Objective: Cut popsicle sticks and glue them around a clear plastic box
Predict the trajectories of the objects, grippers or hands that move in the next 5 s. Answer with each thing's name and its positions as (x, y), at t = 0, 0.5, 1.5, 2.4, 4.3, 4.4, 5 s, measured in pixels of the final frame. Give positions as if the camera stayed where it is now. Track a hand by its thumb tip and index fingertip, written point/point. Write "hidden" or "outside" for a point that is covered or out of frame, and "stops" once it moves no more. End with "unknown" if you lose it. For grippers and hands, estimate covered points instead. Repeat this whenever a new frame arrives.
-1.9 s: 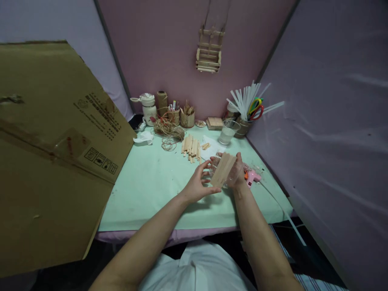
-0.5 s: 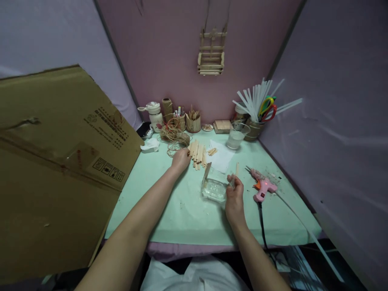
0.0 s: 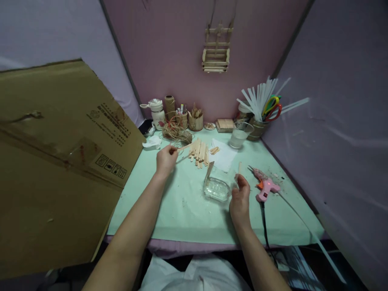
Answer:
wooden popsicle stick: (184, 147) (187, 219) (198, 202) hidden (169, 198) (170, 196) (173, 205)
pink hot glue gun: (266, 186) (266, 186) (266, 185) (263, 173) hidden (192, 201) (189, 195)
left hand: (175, 153)/(178, 151) (173, 215)/(174, 214) (194, 194)/(195, 195) (209, 194)/(214, 196) (161, 187)/(163, 184) (161, 188)/(162, 186) (165, 200)/(167, 197)
right hand: (235, 186)/(239, 176) (201, 231)/(197, 213) (264, 189)/(271, 203) (263, 180)/(258, 182) unknown

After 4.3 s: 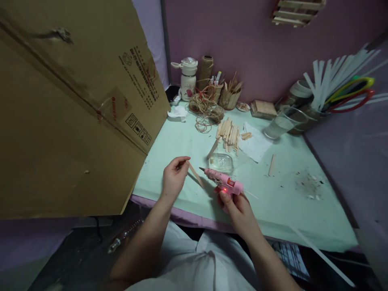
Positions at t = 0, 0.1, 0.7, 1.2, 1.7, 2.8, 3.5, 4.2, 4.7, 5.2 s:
wooden popsicle stick: (196, 174) (196, 171) (200, 181) (197, 171) (197, 172) (198, 171) (199, 171) (200, 156) hidden hidden
pink hot glue gun: hidden (225, 183) (222, 176) (228, 185) (223, 185) (232, 183) (260, 188) (310, 176) (306, 176) (306, 176)
left hand: (189, 161)/(189, 158) (189, 162)/(188, 160) (194, 174)/(193, 172) (190, 170)/(191, 167) (190, 170)/(191, 168) (190, 170)/(190, 168) (189, 169)/(190, 167) (192, 150)/(193, 149) (207, 145)/(208, 146) (220, 162)/(220, 165)

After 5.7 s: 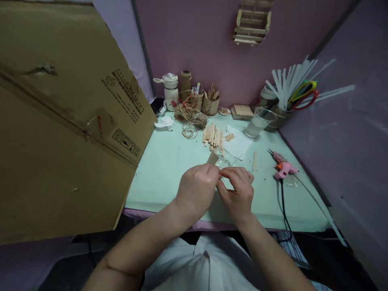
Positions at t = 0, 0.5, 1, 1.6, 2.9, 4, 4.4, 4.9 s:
left hand: (216, 175)/(216, 177) (207, 157)/(221, 153) (211, 166)/(214, 168) (212, 165)/(217, 165) (214, 166)/(217, 166) (220, 168)/(218, 166) (220, 167)/(218, 167) (218, 167)/(216, 169)
right hand: (218, 174)/(216, 176) (230, 172)/(230, 174) (230, 174)/(229, 176) (228, 172)/(227, 174) (229, 166)/(228, 166) (227, 162)/(228, 163) (228, 162)/(227, 163) (226, 167)/(231, 160)

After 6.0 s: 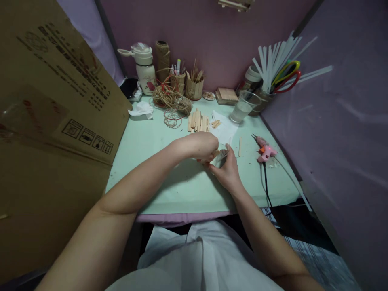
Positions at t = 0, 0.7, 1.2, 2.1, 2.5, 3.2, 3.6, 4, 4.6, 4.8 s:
left hand: (206, 157)/(204, 161) (207, 157)/(204, 160) (206, 159)/(204, 161) (207, 158)/(205, 161) (205, 158)/(204, 161) (206, 157)/(204, 160) (207, 158)/(204, 160) (207, 158)/(205, 160) (209, 156)/(212, 155) (207, 153)/(219, 136)
right hand: (205, 162)/(225, 143) (208, 160)/(228, 141) (211, 158)/(231, 139) (207, 160)/(230, 141) (206, 161)/(229, 142) (207, 160)/(229, 141) stops

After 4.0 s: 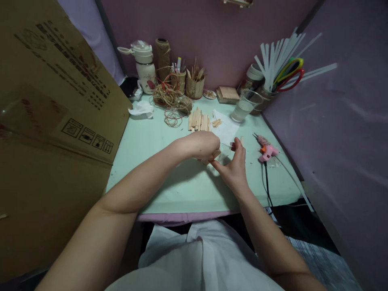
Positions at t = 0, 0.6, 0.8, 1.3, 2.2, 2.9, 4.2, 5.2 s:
clear plastic box with popsicle stick wall: (218, 157) (218, 157) (218, 157) (213, 154) (211, 151) (211, 153) (210, 139) (210, 144)
left hand: (207, 157)/(205, 159) (209, 156)/(213, 154) (207, 153)/(220, 135) (208, 166)/(206, 131) (209, 160)/(211, 133) (206, 167)/(208, 132) (217, 157)/(206, 123) (213, 152)/(206, 125)
right hand: (211, 156)/(234, 136) (207, 163)/(232, 138) (208, 163)/(232, 138) (225, 158)/(235, 142) (219, 152)/(220, 154) (222, 158)/(239, 137) (211, 150)/(216, 128) (212, 150)/(216, 130)

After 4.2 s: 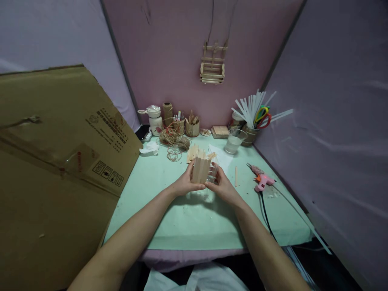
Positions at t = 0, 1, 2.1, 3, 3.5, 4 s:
left hand: (207, 188)/(200, 158) (203, 183)/(200, 159) (203, 184)/(202, 162) (202, 174)/(200, 159) (193, 171)/(205, 171) (185, 159)/(197, 161)
right hand: (204, 181)/(209, 162) (205, 181)/(210, 163) (206, 182)/(210, 165) (208, 178)/(214, 164) (219, 182)/(214, 163) (210, 182)/(220, 163)

